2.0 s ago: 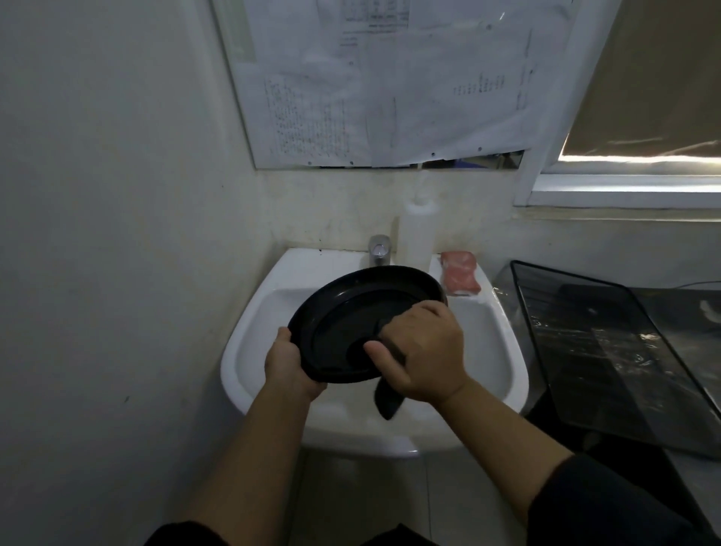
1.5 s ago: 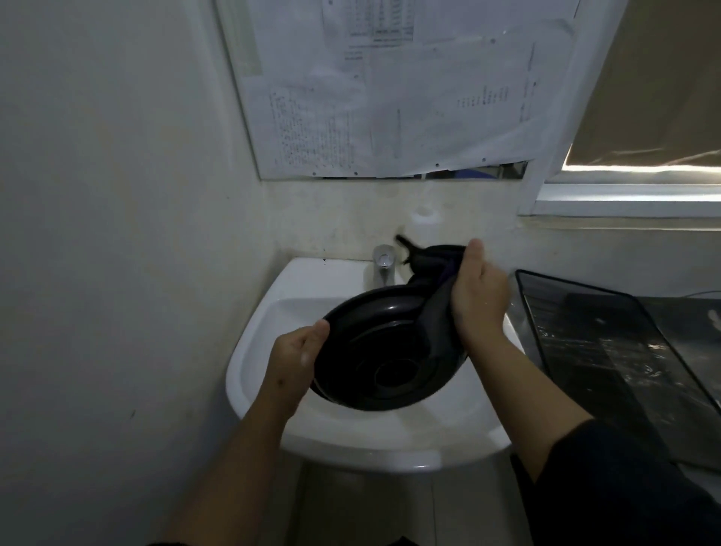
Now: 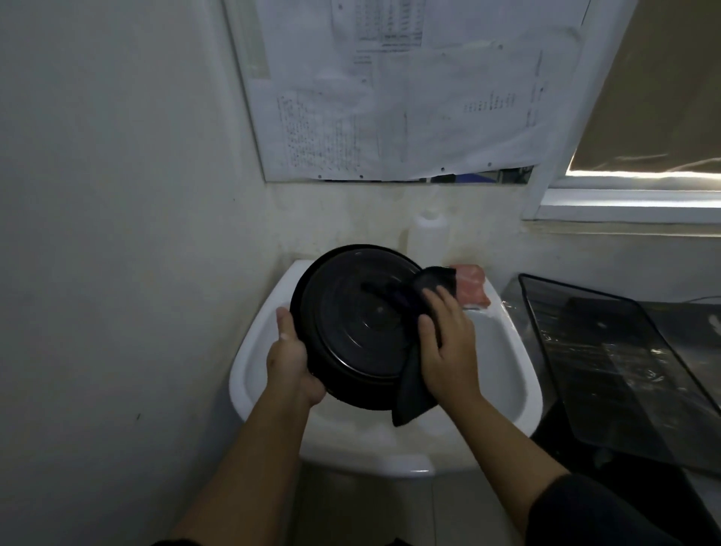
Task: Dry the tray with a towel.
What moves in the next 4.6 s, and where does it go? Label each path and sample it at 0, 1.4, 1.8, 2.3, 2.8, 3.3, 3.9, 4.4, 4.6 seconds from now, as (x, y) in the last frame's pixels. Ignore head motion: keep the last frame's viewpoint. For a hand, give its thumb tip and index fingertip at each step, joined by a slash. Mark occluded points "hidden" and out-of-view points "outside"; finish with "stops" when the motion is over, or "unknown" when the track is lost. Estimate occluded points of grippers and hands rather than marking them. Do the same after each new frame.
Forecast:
round black tray: (365, 326) (396, 336) (393, 326) (388, 331) (419, 373) (418, 394) (411, 361) (407, 315) (407, 327)
black and purple towel: (417, 338) (448, 330) (395, 339) (460, 347) (508, 350) (398, 300) (472, 369) (469, 368) (485, 365)
left hand: (284, 304)/(321, 313) (327, 284)/(377, 296) (323, 299)/(375, 306) (315, 317)/(358, 311) (336, 330)/(370, 338) (369, 330)/(386, 329) (353, 309)/(382, 314) (350, 299)/(378, 292) (328, 284)/(366, 290)
right hand: (419, 313)/(419, 289) (451, 281)/(445, 274) (357, 363)/(338, 338) (458, 305)/(449, 287) (466, 288)/(456, 280) (405, 316)/(387, 301) (444, 285)/(427, 265) (475, 304)/(457, 303) (483, 293)/(469, 284)

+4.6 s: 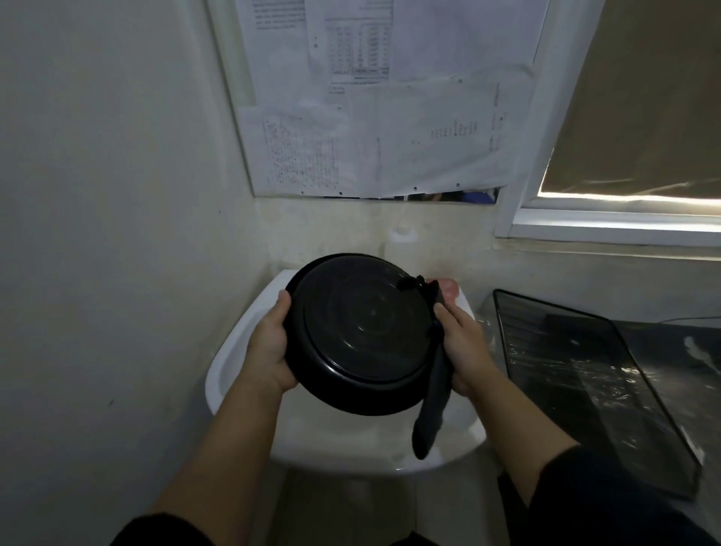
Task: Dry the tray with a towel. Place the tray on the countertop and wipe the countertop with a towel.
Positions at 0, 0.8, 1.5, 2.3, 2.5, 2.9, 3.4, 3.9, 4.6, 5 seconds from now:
round black tray: (362, 333) (365, 314) (372, 303) (383, 342) (408, 350) (445, 376) (495, 358) (559, 348) (558, 366) (559, 364)
black and purple towel: (434, 371) (420, 381) (421, 371) (444, 369) (430, 335) (469, 334) (568, 377) (653, 429) (645, 441) (655, 379)
left hand: (289, 290)/(325, 298) (277, 299)/(303, 294) (295, 323)/(304, 314) (347, 322)/(368, 319) (371, 328)/(399, 328) (403, 357)/(426, 347) (474, 345)/(466, 321) (500, 302)/(516, 310) (519, 333)/(505, 335) (525, 337)/(512, 328)
right hand: (434, 304)/(424, 296) (440, 313)/(421, 320) (452, 302)/(429, 307) (443, 314)/(424, 305) (416, 333)/(405, 319) (444, 341)/(437, 315) (594, 349)/(592, 343) (632, 380)/(624, 377) (630, 387)/(635, 397) (659, 362)/(653, 362)

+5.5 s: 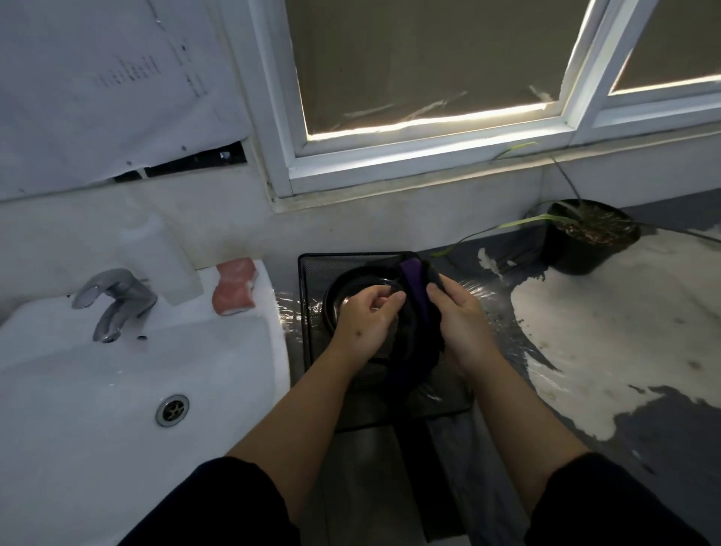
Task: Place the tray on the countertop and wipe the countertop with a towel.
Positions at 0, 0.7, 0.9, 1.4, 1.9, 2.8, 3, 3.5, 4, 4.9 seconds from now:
black and purple towel: (419, 321) (607, 468) (713, 473) outside outside outside outside outside outside (715, 335)
left hand: (402, 291)/(403, 293) (579, 392)/(574, 401) (673, 392)/(679, 404) outside (646, 366)/(622, 343) (669, 357)/(641, 323) (677, 355)/(643, 324) (692, 354)/(643, 322) (698, 354)/(645, 321) (701, 352)/(651, 318)
right hand: (425, 285)/(409, 273) (634, 405)/(608, 383) outside/(711, 378) outside outside/(700, 351) outside outside outside outside outside

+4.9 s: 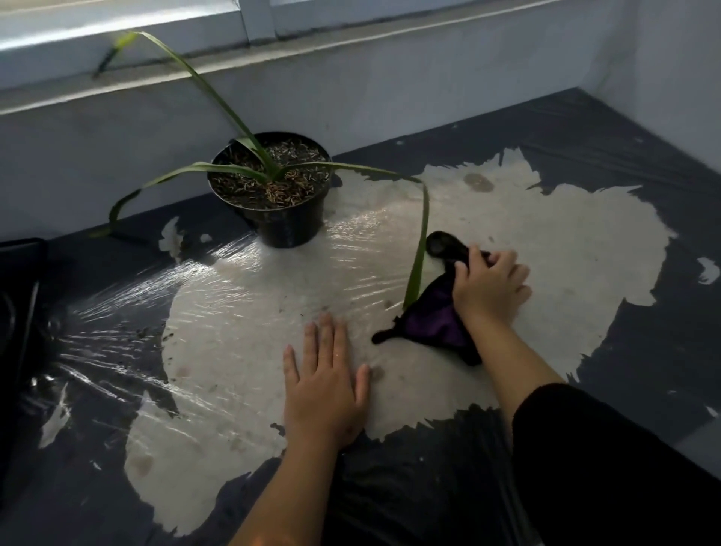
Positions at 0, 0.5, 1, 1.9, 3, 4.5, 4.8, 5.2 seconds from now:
black and purple towel: (448, 310) (443, 310) (397, 384) (307, 369) (270, 337) (173, 323) (160, 313) (139, 393)
left hand: (365, 362)/(333, 310) (365, 362)/(333, 311) (331, 363)/(319, 323) (228, 399)/(214, 363) (225, 405)/(213, 356) (117, 395)/(72, 365) (112, 397)/(74, 365) (108, 421)/(61, 388)
right hand: (461, 261)/(474, 246) (443, 266)/(450, 244) (391, 357)/(394, 331) (302, 370)/(319, 342) (266, 316)/(263, 288) (157, 303)/(142, 284) (136, 287)/(123, 271) (122, 377)/(99, 367)

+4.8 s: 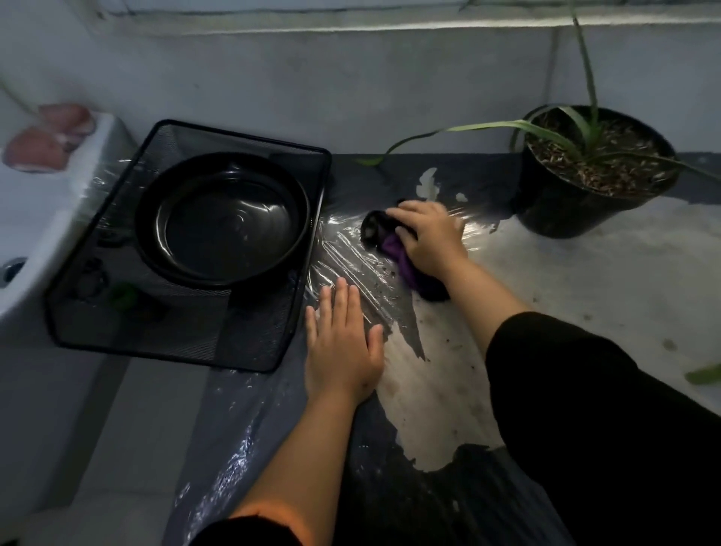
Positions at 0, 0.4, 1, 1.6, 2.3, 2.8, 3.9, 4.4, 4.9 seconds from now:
black and purple towel: (403, 254) (385, 321) (373, 457) (380, 397) outside outside outside outside outside
left hand: (376, 316)/(346, 273) (366, 335)/(337, 289) (345, 480)/(320, 416) (298, 503)/(281, 415) (264, 521)/(261, 449) outside/(262, 478) outside/(229, 490) outside/(257, 526) (421, 530)/(425, 468)
right hand: (397, 224)/(387, 205) (379, 301)/(362, 283) (365, 448)/(348, 428) (387, 382)/(371, 360) (354, 521)/(330, 486) outside/(313, 543) outside (469, 539)/(465, 497) outside

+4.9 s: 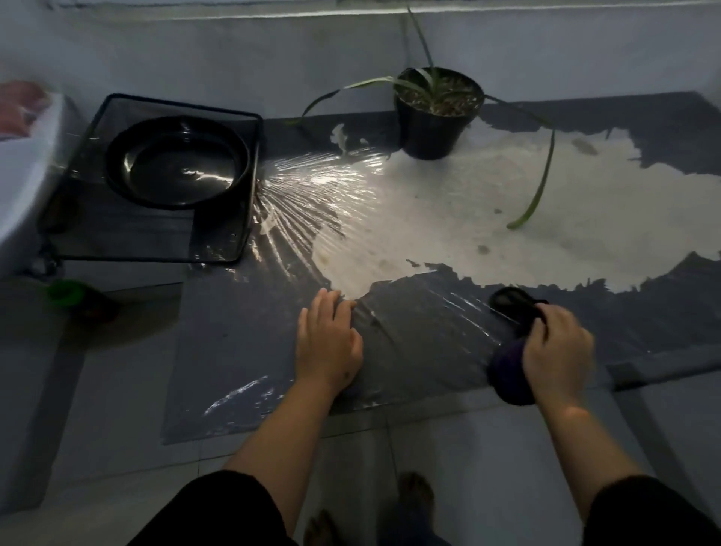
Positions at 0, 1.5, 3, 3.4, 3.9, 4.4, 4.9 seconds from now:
black and purple towel: (518, 343) (469, 251) (369, 288) (363, 275) (318, 301) (303, 296) (220, 391)
left hand: (351, 323)/(351, 293) (408, 295)/(378, 267) (371, 294)/(355, 279) (297, 339)/(290, 317) (252, 347)/(234, 318) (206, 370)/(193, 337) (173, 389)/(186, 383)
right hand: (537, 318)/(534, 309) (471, 224)/(469, 207) (374, 293)/(363, 286) (352, 279)/(349, 260) (306, 286)/(310, 271) (292, 267)/(299, 251) (199, 386)/(198, 380)

